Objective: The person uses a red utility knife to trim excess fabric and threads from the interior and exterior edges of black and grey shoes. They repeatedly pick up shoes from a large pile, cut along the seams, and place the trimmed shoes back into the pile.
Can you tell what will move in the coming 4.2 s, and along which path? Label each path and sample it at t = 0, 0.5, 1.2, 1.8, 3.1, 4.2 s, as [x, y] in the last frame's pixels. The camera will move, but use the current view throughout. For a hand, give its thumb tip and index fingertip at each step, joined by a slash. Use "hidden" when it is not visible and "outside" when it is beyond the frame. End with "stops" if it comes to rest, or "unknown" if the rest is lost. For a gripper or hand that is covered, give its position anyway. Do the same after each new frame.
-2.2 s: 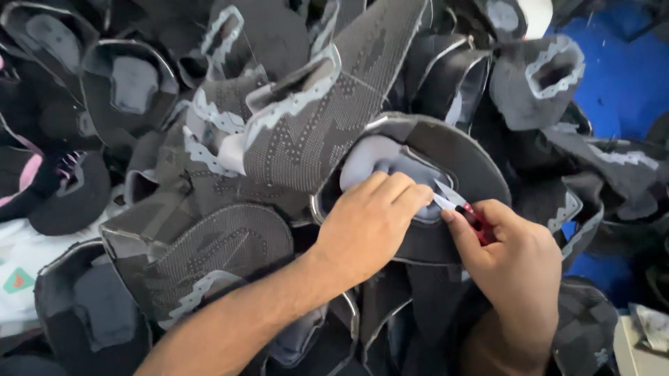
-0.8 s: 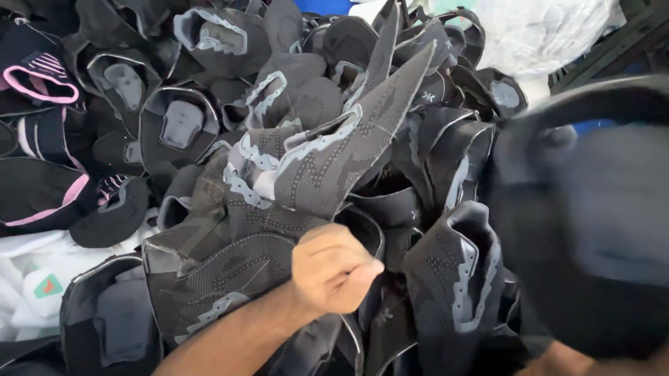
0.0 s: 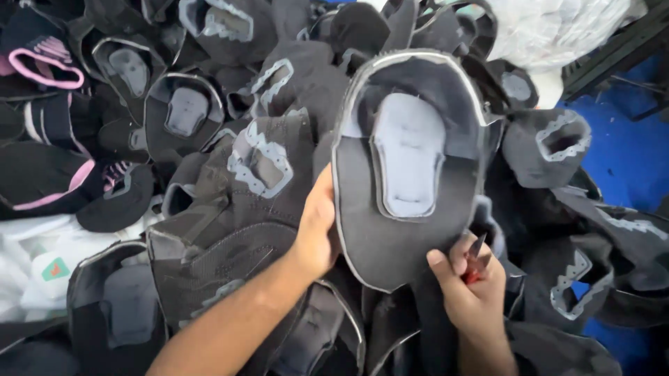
red-handled thread snips: [474, 263] [461, 281] [522, 354] [481, 272] [442, 246] [436, 270]
black and grey knit shoe upper: [410, 167] [393, 187] [403, 207] [399, 214] [396, 205] [434, 222]
black and grey knit shoe upper: [405, 114] [430, 103] stops
left hand: [330, 220]/[371, 165] [314, 182]/[373, 174] [384, 202]/[390, 177] [380, 204]/[390, 181] [375, 203]/[382, 180] [395, 248]/[401, 238]
right hand: [442, 255]/[469, 270] [424, 273]/[456, 284] [476, 333]/[501, 329] [458, 250]/[466, 251] [428, 247]/[448, 244] [424, 264]/[436, 261]

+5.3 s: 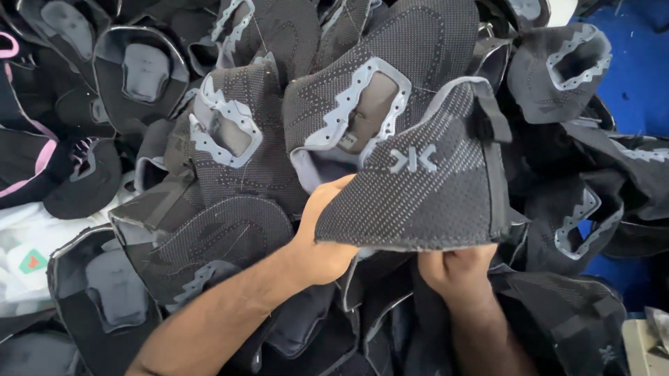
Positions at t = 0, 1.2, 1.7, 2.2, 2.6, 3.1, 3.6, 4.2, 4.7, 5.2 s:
red-handled thread snips: hidden [441, 210] [470, 215] [445, 207] [483, 327] [519, 283] [547, 250] [517, 204] [539, 274] [514, 228]
black and grey knit shoe upper: [423, 183] [389, 167] [393, 167] [399, 166] [411, 168] [355, 150] [489, 163] [429, 155] [415, 151] [382, 179]
left hand: [383, 227]/[398, 206] [364, 178]/[375, 161] [371, 179]/[382, 163] [374, 182]/[386, 164] [371, 199]/[391, 161] [359, 314]/[414, 205] [326, 197]/[355, 120] [346, 179]/[376, 150] [342, 183]/[372, 153] [330, 183]/[364, 171]
right hand: [432, 231]/[425, 214] [423, 219]/[437, 218] [439, 216]/[445, 220] [441, 214]/[449, 217] [456, 277]/[450, 264] [417, 284]/[430, 220] [510, 251]/[494, 200] [493, 205]/[479, 175] [503, 232]/[506, 227] [480, 223]/[461, 217]

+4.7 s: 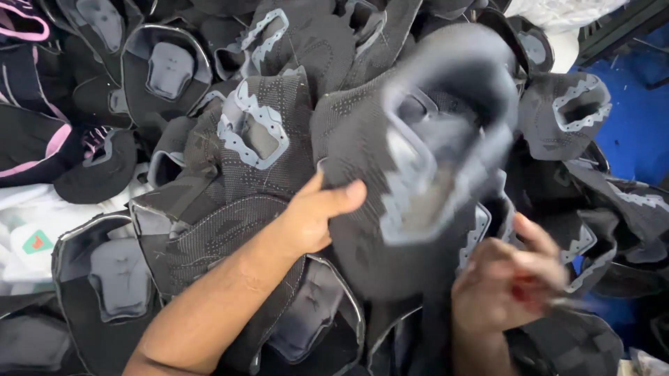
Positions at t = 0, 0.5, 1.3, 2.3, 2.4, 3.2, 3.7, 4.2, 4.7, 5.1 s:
red-handled thread snips: [538, 292] [516, 248] [467, 251] [461, 236] [455, 237] [479, 266] [461, 256] [418, 266] [445, 264] [416, 267]
black and grey knit shoe upper: [429, 167] [395, 191] [353, 213] [322, 240] [301, 237] [336, 238] [294, 228] [301, 231] [294, 230] [308, 230]
left hand: [357, 190]/[386, 166] [345, 190]/[377, 181] [223, 150]/[392, 138] [268, 186]/[371, 200] [238, 175]/[351, 200] [303, 172]/[393, 178] [225, 155]/[340, 159] [231, 159]/[340, 167] [221, 167]/[338, 165] [229, 172]/[345, 162]
right hand: [507, 250]/[508, 246] [485, 241]/[465, 234] [441, 245]/[482, 223] [442, 239]/[472, 217] [435, 238]/[463, 217] [425, 260]/[426, 257] [461, 266]/[454, 238] [403, 259]/[430, 247] [428, 261]/[433, 254] [393, 266]/[425, 259]

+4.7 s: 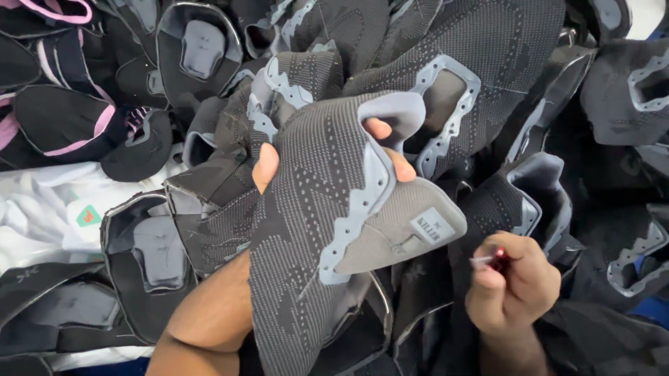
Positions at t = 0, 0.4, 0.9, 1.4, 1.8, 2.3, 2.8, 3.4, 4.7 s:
red-handled thread snips: [491, 260] [457, 261] [463, 259] [469, 256] [490, 249] [464, 253] [526, 265] [520, 251] [497, 235]
black and grey knit shoe upper: [329, 214] [344, 215] [342, 213] [351, 216] [353, 215] [366, 217] [369, 215] [426, 155] [436, 164]
left hand: [257, 145]/[379, 147] [264, 150]/[386, 144] [259, 163]/[380, 125] [265, 183]/[390, 131] [270, 188]/[381, 149] [290, 196]/[396, 134] [302, 197]/[395, 131] [382, 229]/[416, 163] [376, 232]/[421, 204]
right hand: [471, 256]/[477, 249] [431, 258]/[468, 254] [442, 256]/[469, 250] [447, 255]/[475, 245] [489, 251]/[476, 251] [461, 259]/[472, 250] [542, 287]/[508, 253] [505, 249]/[522, 240] [480, 235]/[496, 225]

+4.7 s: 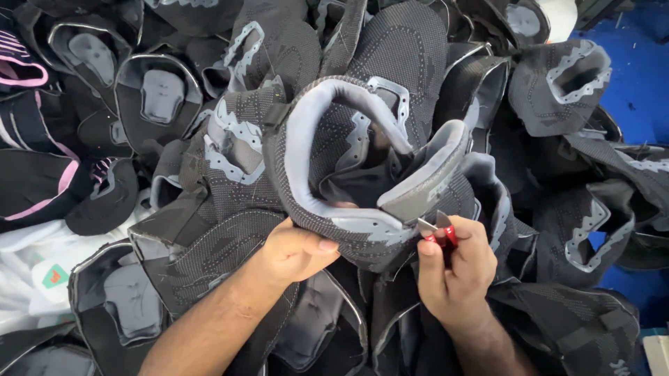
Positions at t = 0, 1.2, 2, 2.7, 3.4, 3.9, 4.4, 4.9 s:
red-handled thread snips: [440, 233] [403, 237] [409, 238] [402, 238] [520, 241] [538, 268] [523, 261] [506, 253]
black and grey knit shoe upper: [371, 178] [353, 177] [362, 180] [366, 179] [365, 181] [387, 174] [472, 186] [334, 173]
left hand: [326, 249]/[365, 216] [322, 189]/[329, 176] [327, 198]/[337, 174] [339, 206]/[350, 185] [349, 223]/[340, 164] [336, 195]/[337, 182] [286, 238]/[343, 159] [307, 202]/[329, 157]
right hand: [425, 235]/[438, 224] [393, 239]/[414, 230] [392, 245]/[416, 233] [409, 247]/[425, 237] [521, 222]/[490, 219] [477, 224]/[481, 239] [461, 314]/[448, 300] [467, 265]/[468, 261]

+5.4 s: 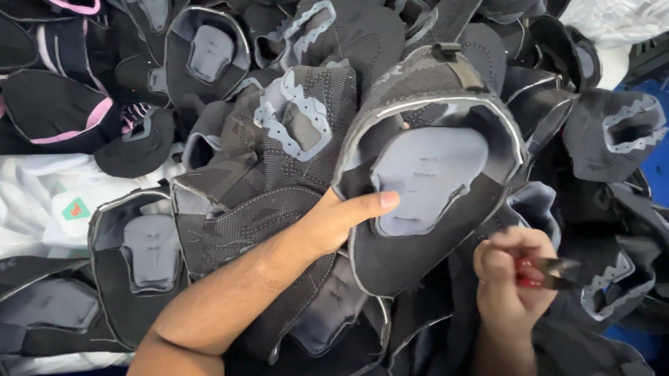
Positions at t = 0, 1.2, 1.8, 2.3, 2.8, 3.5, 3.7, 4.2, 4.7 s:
red-handled thread snips: [541, 274] [543, 259] [562, 264] [586, 245] [570, 250] [632, 247] [619, 241] [590, 227] [602, 229]
black and grey knit shoe upper: [426, 172] [465, 197] [467, 188] [428, 291] hidden hidden hidden hidden hidden
black and grey knit shoe upper: [476, 52] [476, 52] [476, 52] [476, 52] [476, 52] [476, 52] [477, 108] [419, 153] [415, 165]
left hand: [392, 200]/[409, 157] [384, 259]/[458, 207] [403, 195]/[430, 186] [385, 251]/[386, 248] [361, 139]/[369, 125] [574, 52]/outside [495, 76]/[482, 6] [449, 127]/[416, 91] [447, 132]/[419, 102]
right hand: [492, 253]/[501, 240] [500, 237]/[500, 219] [527, 245]/[514, 242] [625, 276]/[552, 258] [627, 267]/[548, 259] [635, 239]/[571, 247] [606, 225]/[564, 241] [570, 211]/[543, 231] [583, 214]/[554, 233]

